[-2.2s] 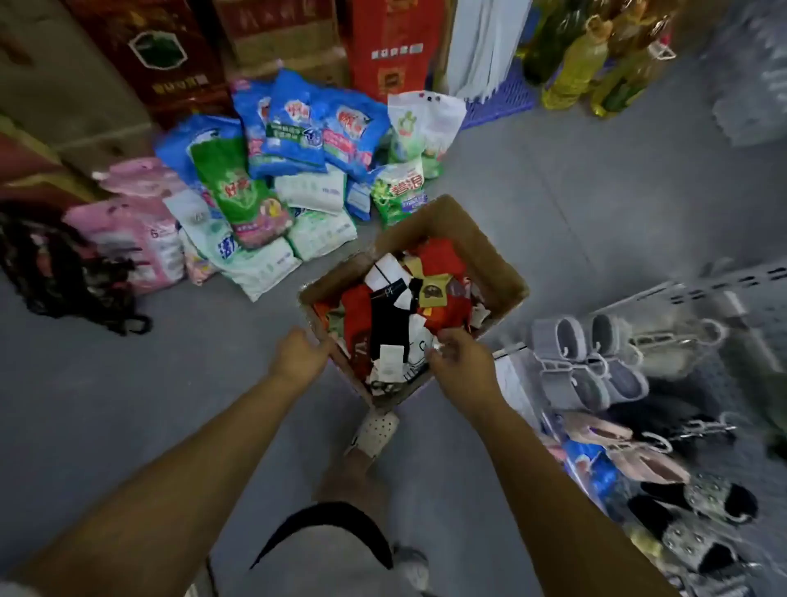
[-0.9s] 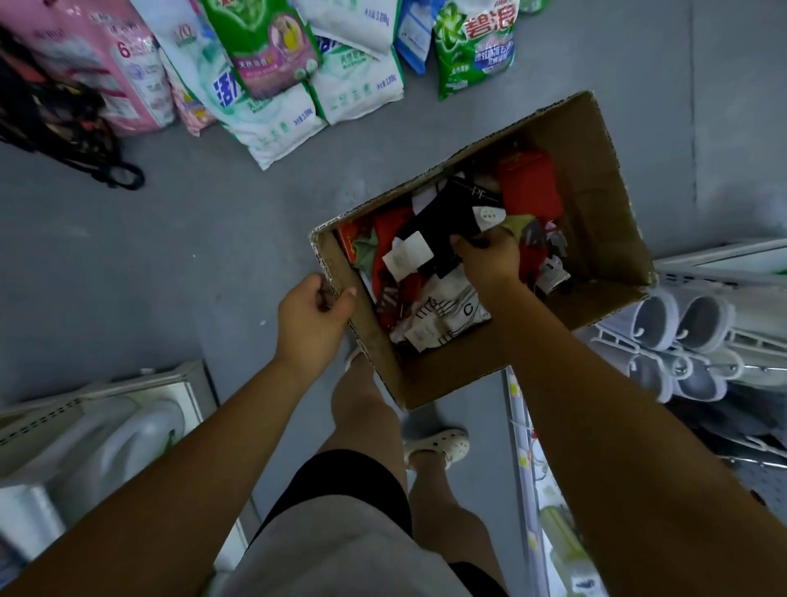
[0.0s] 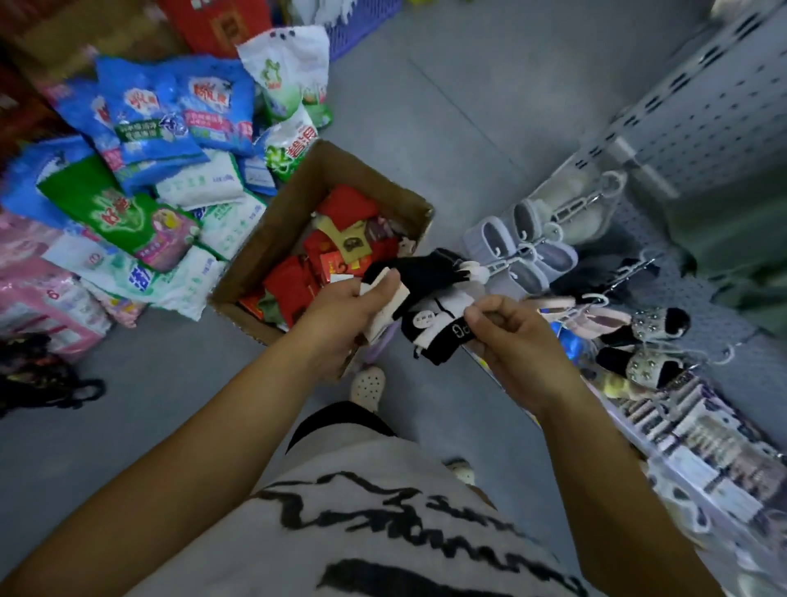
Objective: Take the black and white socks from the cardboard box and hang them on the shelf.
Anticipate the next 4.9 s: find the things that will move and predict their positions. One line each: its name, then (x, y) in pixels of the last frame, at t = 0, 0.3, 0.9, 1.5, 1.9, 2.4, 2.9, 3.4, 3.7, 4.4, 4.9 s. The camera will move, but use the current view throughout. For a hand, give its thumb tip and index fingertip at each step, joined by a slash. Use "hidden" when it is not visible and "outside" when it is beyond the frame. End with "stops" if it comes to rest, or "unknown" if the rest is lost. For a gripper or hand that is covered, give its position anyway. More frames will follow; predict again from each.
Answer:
black socks with white label: (412, 278) (460, 328) (526, 411) (740, 520) outside outside outside hidden hidden hidden hidden
white socks with black trim: (440, 318) (524, 407) (570, 487) outside outside outside hidden hidden hidden hidden hidden
left hand: (397, 273)/(382, 307) (475, 336)/(486, 346) (548, 430)/(547, 411) (748, 543)/(762, 532) outside unknown
right hand: (466, 314)/(467, 313) (552, 446)/(561, 435) (620, 479)/(581, 456) outside outside outside unknown

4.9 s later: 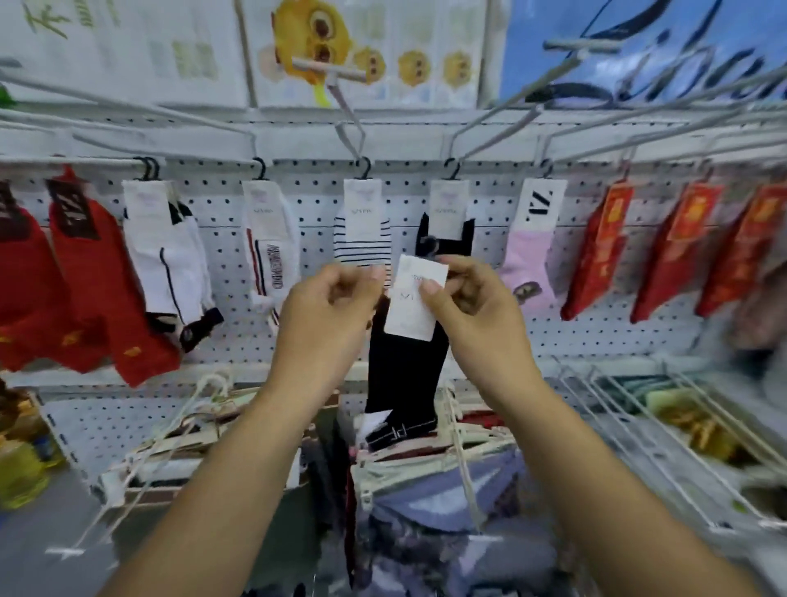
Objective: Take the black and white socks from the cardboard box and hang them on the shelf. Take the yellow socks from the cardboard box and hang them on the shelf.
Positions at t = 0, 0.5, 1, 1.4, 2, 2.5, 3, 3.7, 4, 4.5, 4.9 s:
black socks with white label: (408, 354) (472, 276) (447, 270) (450, 283) stops
left hand: (377, 261)/(379, 279) (407, 168)/(373, 157) (392, 189)/(366, 151) (384, 217)/(357, 176) outside unknown
right hand: (424, 279)/(430, 266) (494, 186)/(509, 146) (460, 192)/(468, 157) (469, 237)/(496, 192) outside outside outside outside outside outside outside

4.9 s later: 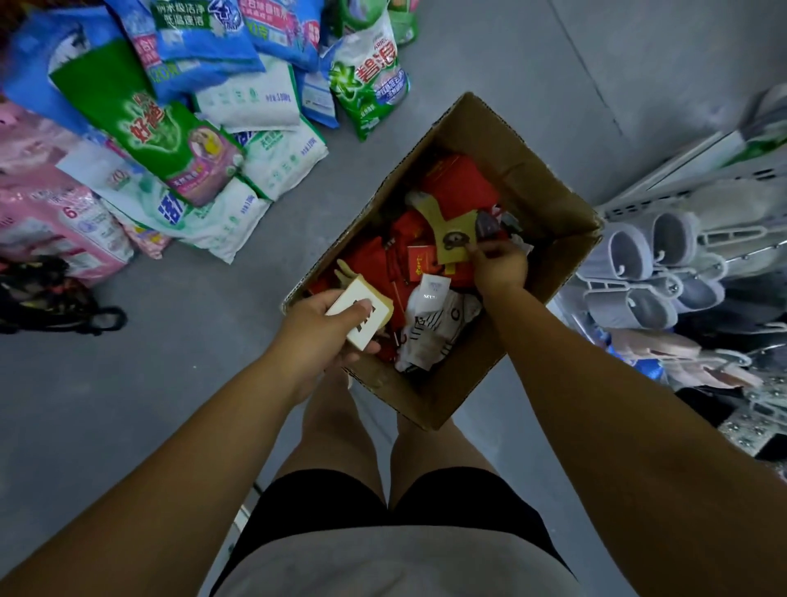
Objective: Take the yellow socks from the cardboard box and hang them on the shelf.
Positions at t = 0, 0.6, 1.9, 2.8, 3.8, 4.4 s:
yellow bear socks: (365, 305) (398, 320) (588, 488) outside outside hidden
yellow bear socks: (450, 234) (435, 382) (618, 577) outside outside hidden
left hand: (366, 298)/(370, 295) (444, 332)/(425, 336) (612, 566)/(626, 543) outside outside unknown
right hand: (469, 250)/(472, 253) (440, 406)/(436, 412) outside outside outside unknown

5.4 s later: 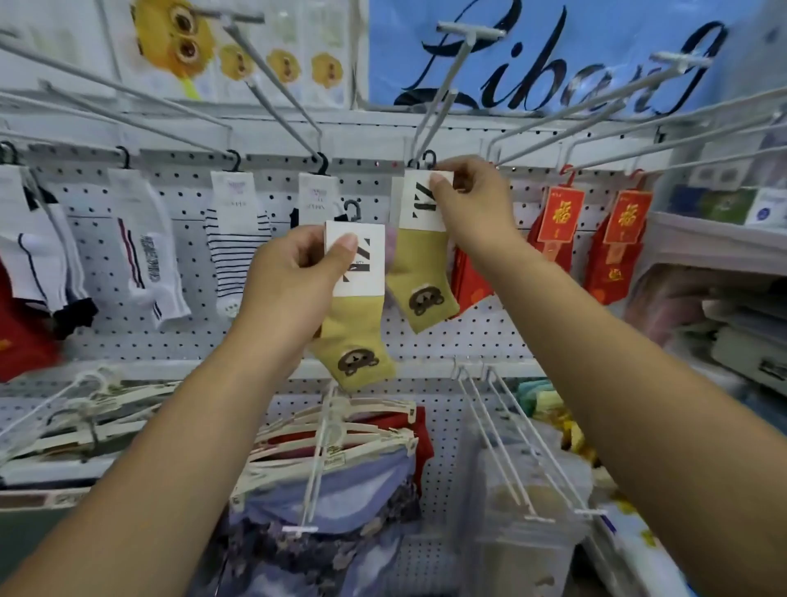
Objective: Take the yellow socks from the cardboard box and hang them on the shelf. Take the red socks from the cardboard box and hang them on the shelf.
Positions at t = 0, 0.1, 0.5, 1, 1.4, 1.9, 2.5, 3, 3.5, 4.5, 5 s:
yellow bear socks: (353, 314) (350, 311) (357, 301) (388, 297) (424, 257) (415, 261) (424, 255) (424, 255) hidden hidden hidden
yellow bear socks: (422, 252) (424, 248) (413, 251) (400, 256) (400, 256) (400, 256) (400, 256) hidden hidden hidden hidden
left hand: (348, 232)/(361, 241) (343, 228)/(353, 235) (349, 218)/(359, 223) (377, 214)/(372, 216) (328, 162)/(297, 141) (334, 196)/(317, 137) (272, 250)/(262, 185) outside unknown
right hand: (438, 172)/(437, 166) (438, 168)/(435, 162) (424, 179)/(422, 172) (404, 197)/(395, 195) (445, 173)/(441, 158) (428, 180)/(428, 160) (372, 252)/(402, 218) outside unknown

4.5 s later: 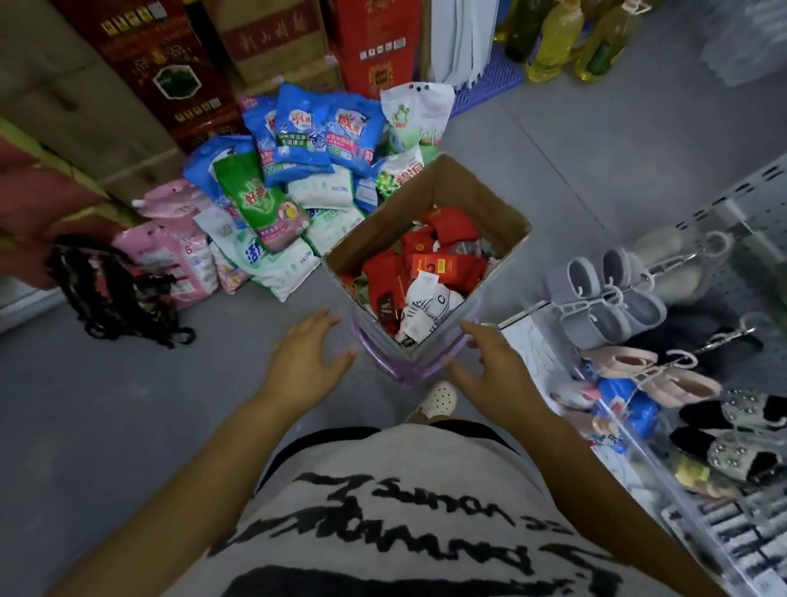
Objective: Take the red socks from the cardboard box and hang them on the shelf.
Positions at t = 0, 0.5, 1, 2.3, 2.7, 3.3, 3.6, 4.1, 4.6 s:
red socks with red and gold label: (445, 268) (445, 268) (438, 258) (389, 235) (386, 230) (371, 225) (372, 234) stops
red socks with round gold sticker: (451, 225) (451, 225) (451, 225) (451, 225) (453, 221) (439, 224) (438, 227) (424, 244) (440, 241)
left hand: (354, 351)/(337, 318) (376, 252)/(355, 226) (362, 221)/(369, 224) (384, 202)/(387, 218) (380, 201)/(384, 212) (368, 192)/(367, 211) (368, 200)/(365, 221) (369, 200)/(369, 221) (374, 198)/(370, 216)
right hand: (445, 362)/(459, 323) (443, 275)/(452, 261) (424, 250)/(436, 249) (450, 209)/(446, 227) (440, 202)/(445, 219) (436, 211)/(445, 228) (428, 207)/(437, 222) (426, 216)/(431, 229) (443, 227)/(446, 239)

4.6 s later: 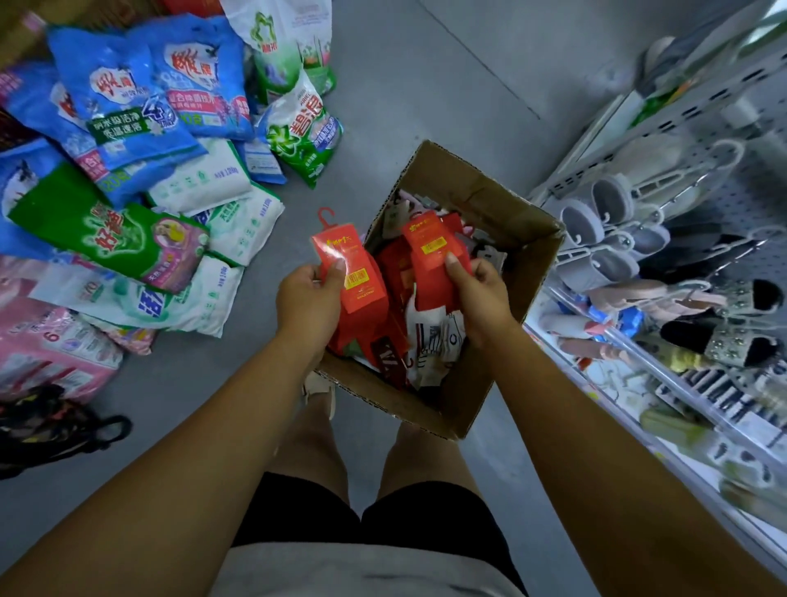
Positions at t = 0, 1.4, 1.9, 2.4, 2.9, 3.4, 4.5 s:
red socks with red and gold label: (357, 292) outside outside outside outside outside hidden
red socks with round gold sticker: (434, 261) outside outside outside outside outside hidden
left hand: (341, 255)/(343, 280) outside outside outside outside unknown
right hand: (447, 257)/(455, 272) outside outside outside outside outside unknown

